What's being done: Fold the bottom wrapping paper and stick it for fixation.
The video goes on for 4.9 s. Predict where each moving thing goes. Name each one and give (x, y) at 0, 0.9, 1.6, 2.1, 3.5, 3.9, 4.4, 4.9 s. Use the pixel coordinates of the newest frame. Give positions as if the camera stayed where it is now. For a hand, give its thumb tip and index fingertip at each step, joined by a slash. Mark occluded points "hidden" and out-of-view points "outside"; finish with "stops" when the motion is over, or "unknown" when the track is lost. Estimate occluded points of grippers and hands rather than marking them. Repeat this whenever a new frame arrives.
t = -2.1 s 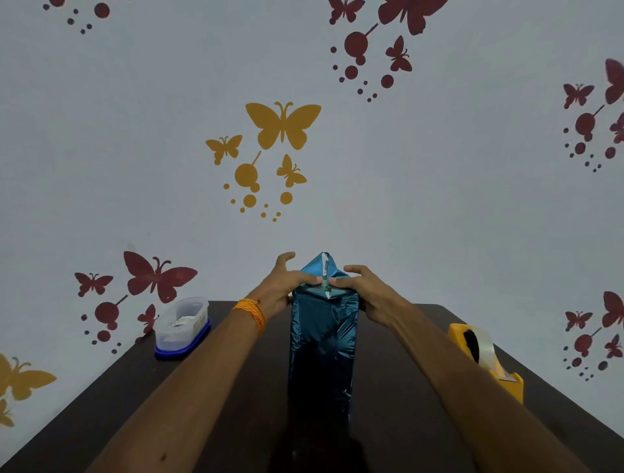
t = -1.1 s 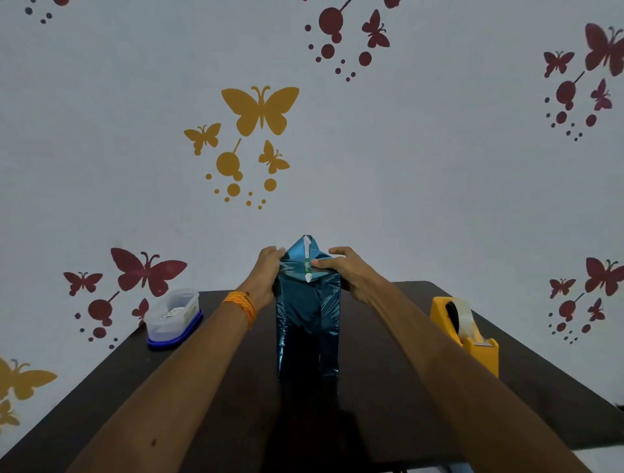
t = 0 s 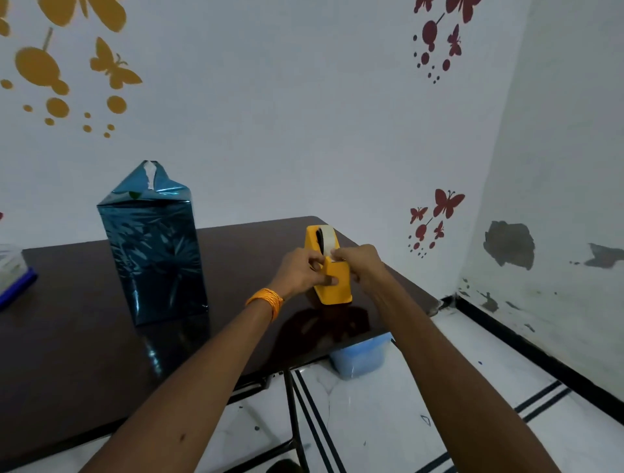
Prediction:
piece of clear tape: hidden (338, 268) (265, 198) (151, 146) (157, 132) (161, 132) (158, 132) (177, 140)
left hand: (337, 281)/(326, 268) (337, 284)/(326, 266) (243, 195)/(253, 191) (86, 184)/(119, 166) (143, 156)/(144, 168) (144, 161)/(147, 161) (140, 150)/(144, 157) (146, 161)/(147, 166)
right hand: (332, 256)/(345, 261) (342, 271)/(344, 280) (271, 227)/(267, 202) (148, 205)/(150, 148) (155, 180)/(157, 131) (153, 176)/(162, 131) (150, 177)/(158, 134) (156, 170)/(175, 139)

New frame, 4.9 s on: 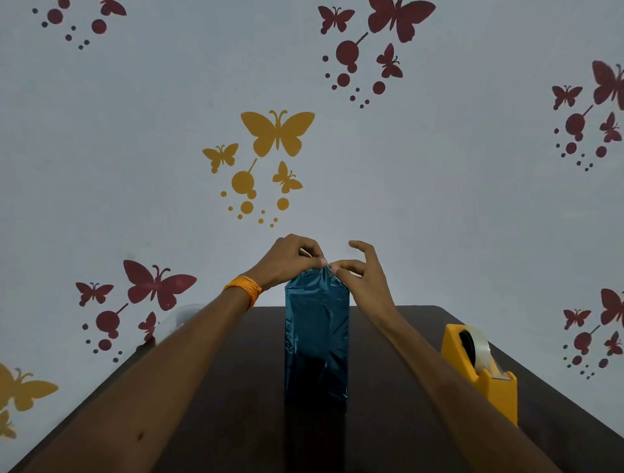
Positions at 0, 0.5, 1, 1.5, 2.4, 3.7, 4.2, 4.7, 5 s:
piece of clear tape: (350, 244) (353, 262) (354, 264) (356, 263) (342, 258) (326, 280) (334, 285) hidden hidden
left hand: (325, 260)/(324, 263) (321, 267)/(316, 270) (328, 282)/(320, 279) (327, 286)/(315, 282) (328, 283)/(309, 276) (326, 287)/(312, 278) (327, 286)/(312, 278) (326, 285)/(313, 278) (337, 272)/(314, 274)
right hand: (332, 267)/(347, 242) (325, 306)/(347, 263) (331, 311)/(350, 265) (352, 271)/(352, 266) (342, 261)/(343, 256) (332, 283)/(331, 286) (331, 284)/(349, 281) (339, 287)/(336, 293) (339, 287)/(337, 294)

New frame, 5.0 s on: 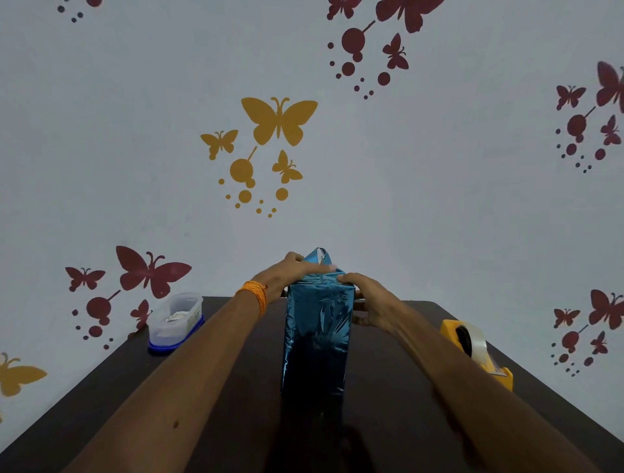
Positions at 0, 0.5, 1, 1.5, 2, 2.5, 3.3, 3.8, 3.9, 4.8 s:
piece of clear tape: hidden hidden hidden hidden hidden hidden (465, 342) (368, 291) (358, 286) (301, 261)
left hand: (338, 264)/(313, 266) (328, 274)/(310, 260) (330, 256)/(302, 262) (372, 257)/(375, 261) (497, 398)/(477, 377) (493, 394)/(471, 374) (443, 336)/(452, 334) (372, 287)/(365, 284) (361, 280)/(357, 278) (303, 258)/(299, 260)
right hand: (339, 279)/(336, 286) (339, 278)/(336, 285) (342, 276)/(336, 284) (408, 276)/(399, 282) (489, 358)/(506, 381) (484, 343)/(496, 356) (479, 352)/(474, 348) (373, 303)/(367, 295) (362, 295)/(356, 287) (305, 271)/(314, 253)

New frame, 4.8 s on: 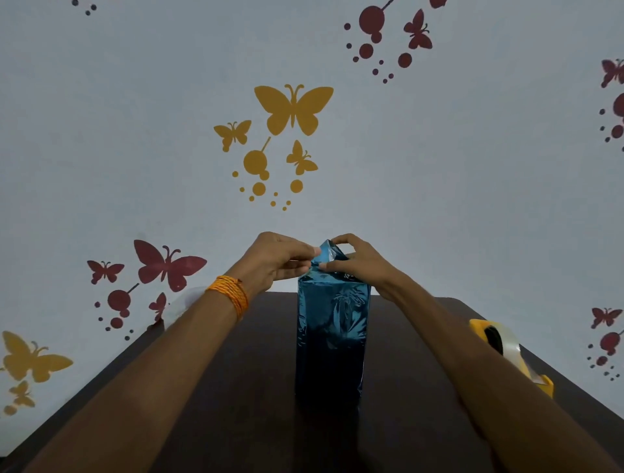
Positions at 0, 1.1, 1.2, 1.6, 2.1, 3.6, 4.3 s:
piece of clear tape: (316, 256) (313, 270) hidden hidden hidden hidden hidden
left hand: (318, 252)/(314, 254) (313, 268)/(297, 272) (311, 270)/(292, 269) (327, 266)/(302, 267) (309, 263)/(305, 267) (303, 268)/(315, 284) (323, 292)/(307, 265)
right hand: (320, 266)/(330, 247) (320, 266)/(325, 256) (322, 267)/(326, 258) (323, 269)/(325, 259) (320, 267)/(324, 259) (334, 318)/(355, 297) (363, 330)/(368, 286)

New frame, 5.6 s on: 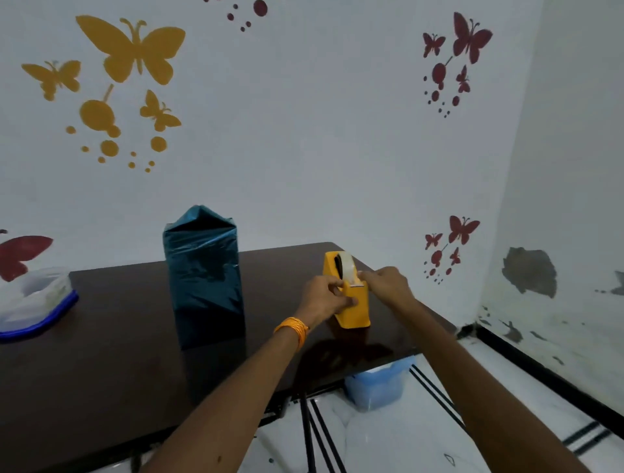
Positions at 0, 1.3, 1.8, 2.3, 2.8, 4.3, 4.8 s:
box wrapped in shiny blue paper: (205, 281) (205, 281) (205, 281) (206, 281) (210, 281) (217, 287) (213, 281)
piece of clear tape: hidden (357, 291) (331, 247) (209, 169) (200, 173) (209, 194) (216, 197)
left hand: (357, 302)/(345, 287) (353, 308)/(343, 291) (308, 268)/(313, 254) (160, 187)/(180, 196) (189, 215)/(189, 227) (247, 244)/(217, 220) (250, 246)/(212, 225)
right hand: (361, 272)/(373, 289) (362, 297)/(363, 311) (332, 257)/(331, 249) (200, 210)/(209, 170) (194, 205)/(202, 175) (200, 223)/(208, 198) (217, 198)/(217, 198)

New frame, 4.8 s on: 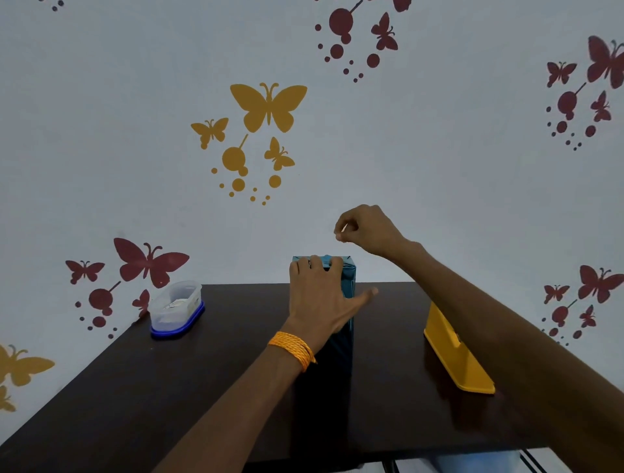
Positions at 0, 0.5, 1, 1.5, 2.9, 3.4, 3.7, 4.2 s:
piece of clear tape: (337, 235) (329, 234) (317, 234) (315, 246) hidden hidden hidden hidden
left hand: (376, 288)/(333, 261) (373, 291)/(333, 262) (374, 293)/(334, 263) (375, 294)/(333, 262) (373, 295)/(334, 261) (374, 297)/(334, 258) (374, 292)/(334, 254) (333, 255)/(316, 263)
right hand: (338, 236)/(338, 235) (329, 237)/(331, 228) (320, 231)/(320, 236) (316, 244)/(319, 248) (326, 256)/(332, 265) (331, 263)/(332, 265) stops

